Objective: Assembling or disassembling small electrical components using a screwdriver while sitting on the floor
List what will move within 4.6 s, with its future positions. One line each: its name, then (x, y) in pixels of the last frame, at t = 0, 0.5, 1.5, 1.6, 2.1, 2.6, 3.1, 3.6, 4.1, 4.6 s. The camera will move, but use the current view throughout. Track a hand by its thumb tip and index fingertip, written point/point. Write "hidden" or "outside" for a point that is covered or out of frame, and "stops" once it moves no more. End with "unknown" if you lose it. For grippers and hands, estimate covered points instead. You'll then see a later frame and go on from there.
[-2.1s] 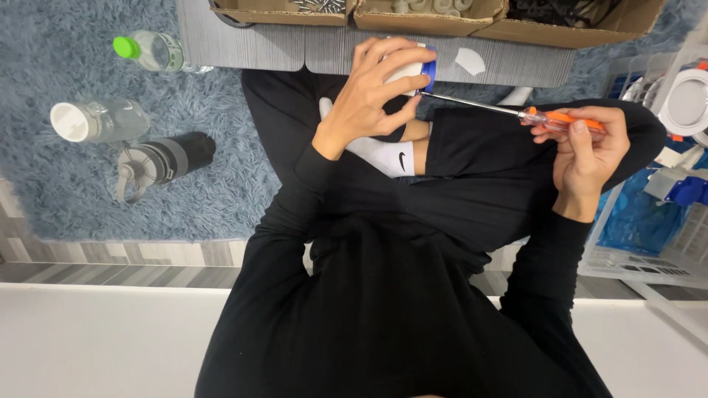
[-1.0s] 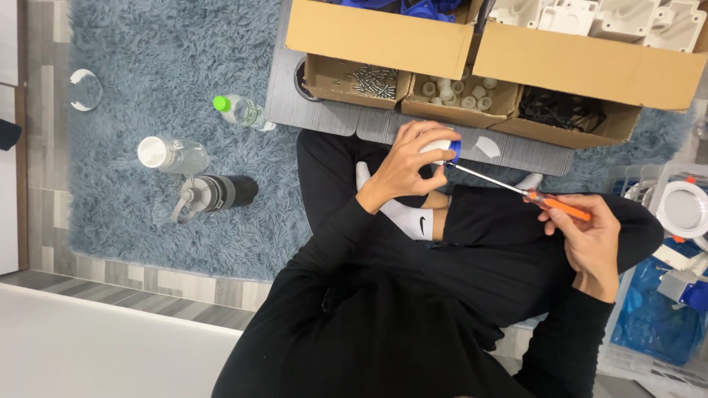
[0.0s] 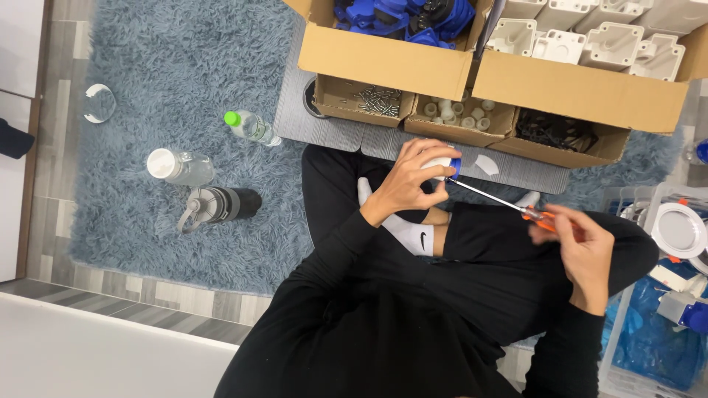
orange-handled screwdriver: (513, 207) (520, 207) (518, 208) (521, 208) (523, 208) (531, 210) (506, 226) (467, 215) (452, 228) (449, 229)
white plastic socket housing: (438, 167) (438, 167) (438, 167) (438, 166) (439, 167) (439, 164) (429, 156) stops
left hand: (440, 181)/(453, 175) (441, 181)/(453, 175) (443, 179)/(452, 176) (443, 179)/(452, 176) (444, 180)/(451, 178) (454, 176)/(452, 176) (377, 127)/(376, 129) (388, 116)/(366, 132) (446, 190)/(465, 165) (436, 189)/(465, 174)
right hand: (557, 213)/(545, 208) (543, 229)/(562, 214) (554, 215)/(558, 208) (553, 220)/(561, 210) (555, 217)/(553, 213) (558, 228)/(565, 224) (524, 238)/(527, 231) (479, 226)/(479, 221) (450, 250)/(451, 239) (458, 223)/(455, 218)

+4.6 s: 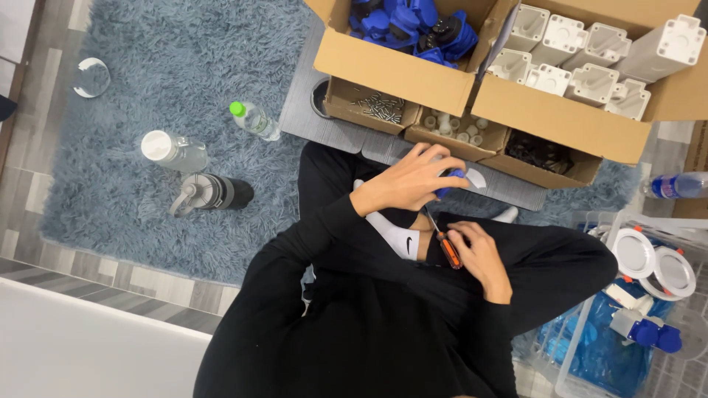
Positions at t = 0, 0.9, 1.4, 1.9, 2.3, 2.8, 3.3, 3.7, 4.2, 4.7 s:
orange-handled screwdriver: (440, 235) (440, 233) (440, 233) (440, 233) (440, 233) (440, 233) (445, 229) (476, 234) (488, 204) (483, 201)
blue and black lidded socket: (451, 181) (413, 164) (411, 180) (443, 190) (433, 149) (414, 144) (405, 144) (400, 139) (409, 146) (416, 150)
left hand: (434, 196)/(463, 184) (420, 184)/(419, 162) (414, 210)/(417, 179) (449, 217)/(446, 188) (443, 172)/(429, 147) (399, 145)/(412, 132) (381, 138)/(408, 127) (383, 128)/(401, 128) (395, 131)/(410, 134) (405, 133)/(418, 139)
right hand: (450, 230)/(447, 226) (456, 191)/(453, 172) (435, 172)/(426, 167) (468, 184)/(463, 181) (601, 176)/(599, 170) (464, 241)/(475, 221) (452, 251)/(451, 234) (494, 257)/(489, 237) (501, 220)/(519, 213) (498, 216)/(512, 210)

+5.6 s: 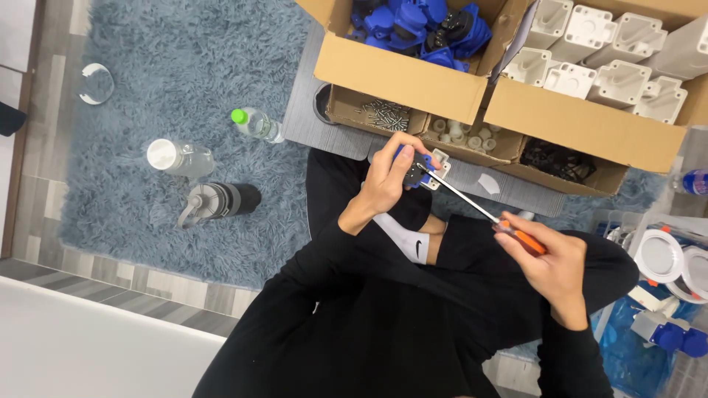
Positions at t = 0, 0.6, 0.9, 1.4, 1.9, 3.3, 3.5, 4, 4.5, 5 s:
orange-handled screwdriver: (487, 214) (492, 244) (498, 262) (506, 278) (498, 271) (485, 238) (487, 239) (491, 244) (487, 233) (483, 237)
blue and black lidded socket: (414, 168) (421, 188) (423, 200) (423, 207) (425, 195) (424, 180) (423, 177) (421, 173) (421, 166) (420, 174)
left hand: (412, 148)/(425, 156) (418, 169)/(432, 176) (430, 214)/(439, 189) (444, 225)/(439, 208) (438, 209)/(438, 192) (439, 193)/(437, 177) (441, 189)/(438, 175) (435, 187)/(435, 173) (437, 176)/(436, 165) (428, 187)/(435, 178)
right hand: (501, 234)/(506, 219) (503, 247)/(509, 226) (507, 252)/(510, 235) (524, 256)/(533, 243) (519, 253)/(536, 247) (504, 241)/(513, 226) (505, 237)/(520, 225) (507, 236)/(522, 227) (504, 235)/(520, 223) (508, 240)/(510, 225)

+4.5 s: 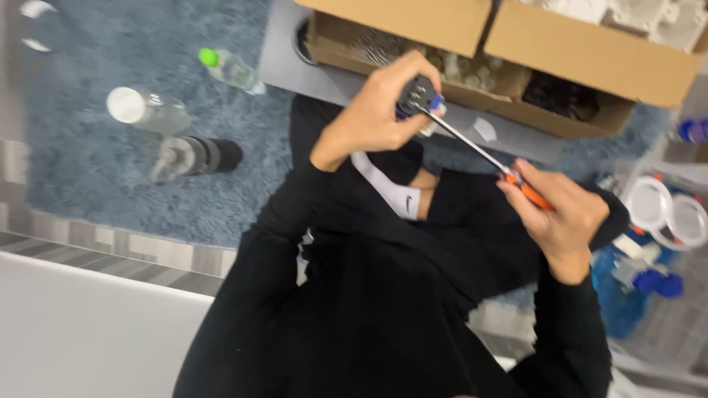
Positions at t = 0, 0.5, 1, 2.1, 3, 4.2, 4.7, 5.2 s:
orange-handled screwdriver: (494, 161) (490, 165) (481, 176) (405, 184) hidden hidden hidden (406, 193)
blue and black lidded socket: (418, 98) (416, 107) (417, 117) (401, 159) (414, 182) (422, 184) (416, 173) (414, 168)
left hand: (435, 111)/(435, 96) (425, 123)/(434, 111) (415, 129)/(432, 118) (397, 144)/(418, 145) (417, 158)/(428, 168) (415, 162)/(428, 184) (418, 151)/(440, 163) (411, 164)/(427, 149)
right hand: (503, 179)/(522, 165) (507, 185)/(509, 169) (491, 195)/(490, 179) (398, 195)/(403, 174) (394, 194)/(423, 156) (454, 174)/(435, 171) (398, 186)/(426, 150) (400, 189)/(430, 149)

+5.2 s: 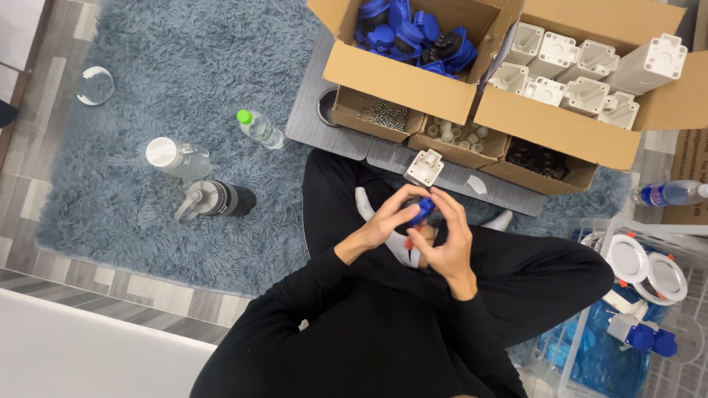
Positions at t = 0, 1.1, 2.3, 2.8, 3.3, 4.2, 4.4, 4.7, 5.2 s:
white plastic socket housing: (424, 168) (424, 168) (424, 168) (424, 168) (424, 168) (426, 167) (432, 173) (432, 178) (441, 174)
small white paper sticker: (477, 185) (477, 185) (477, 185) (477, 185) (477, 185) (473, 189) (474, 193) (471, 188) (465, 177)
left hand: (416, 208)/(430, 197) (425, 229)/(428, 194) (422, 229)/(428, 202) (432, 220)/(435, 192) (433, 91)/(422, 80) (436, 186)/(423, 150) (436, 190)/(429, 155) (432, 193)/(436, 154) (439, 187)/(433, 164)
right hand: (408, 228)/(434, 195) (429, 231)/(446, 197) (431, 225)/(440, 201) (434, 227)/(448, 205) (459, 221)/(478, 200) (471, 196)/(473, 192) (480, 196)/(478, 195) (485, 192)/(483, 189) (471, 180)/(472, 172)

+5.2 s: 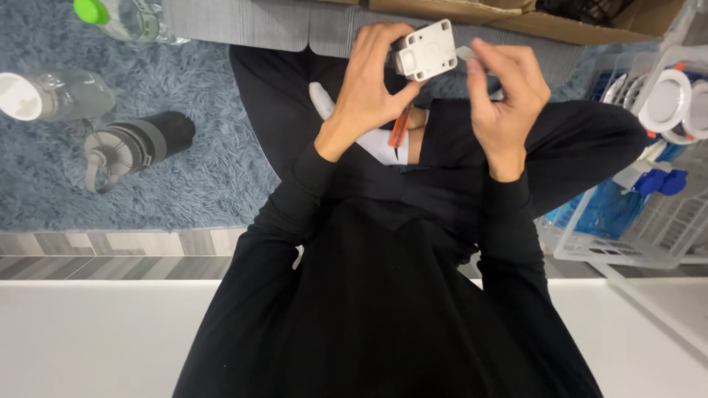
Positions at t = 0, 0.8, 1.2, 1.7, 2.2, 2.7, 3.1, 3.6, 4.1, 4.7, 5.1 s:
small white paper sticker: (465, 53) (429, 53) (428, 52) (421, 52) (419, 51) stops
left hand: (425, 74)/(412, 37) (435, 77)/(432, 29) (434, 76)/(431, 28) (431, 79)/(429, 21) stops
right hand: (475, 56)/(477, 44) (447, 62)/(441, 61) (447, 62)/(443, 65) (436, 65)/(433, 64) (433, 66)/(429, 68) (432, 63)/(428, 62) (430, 61)/(427, 62) (432, 59)/(428, 58) (433, 58)/(429, 56) (431, 62)/(426, 58) (432, 59)/(432, 56)

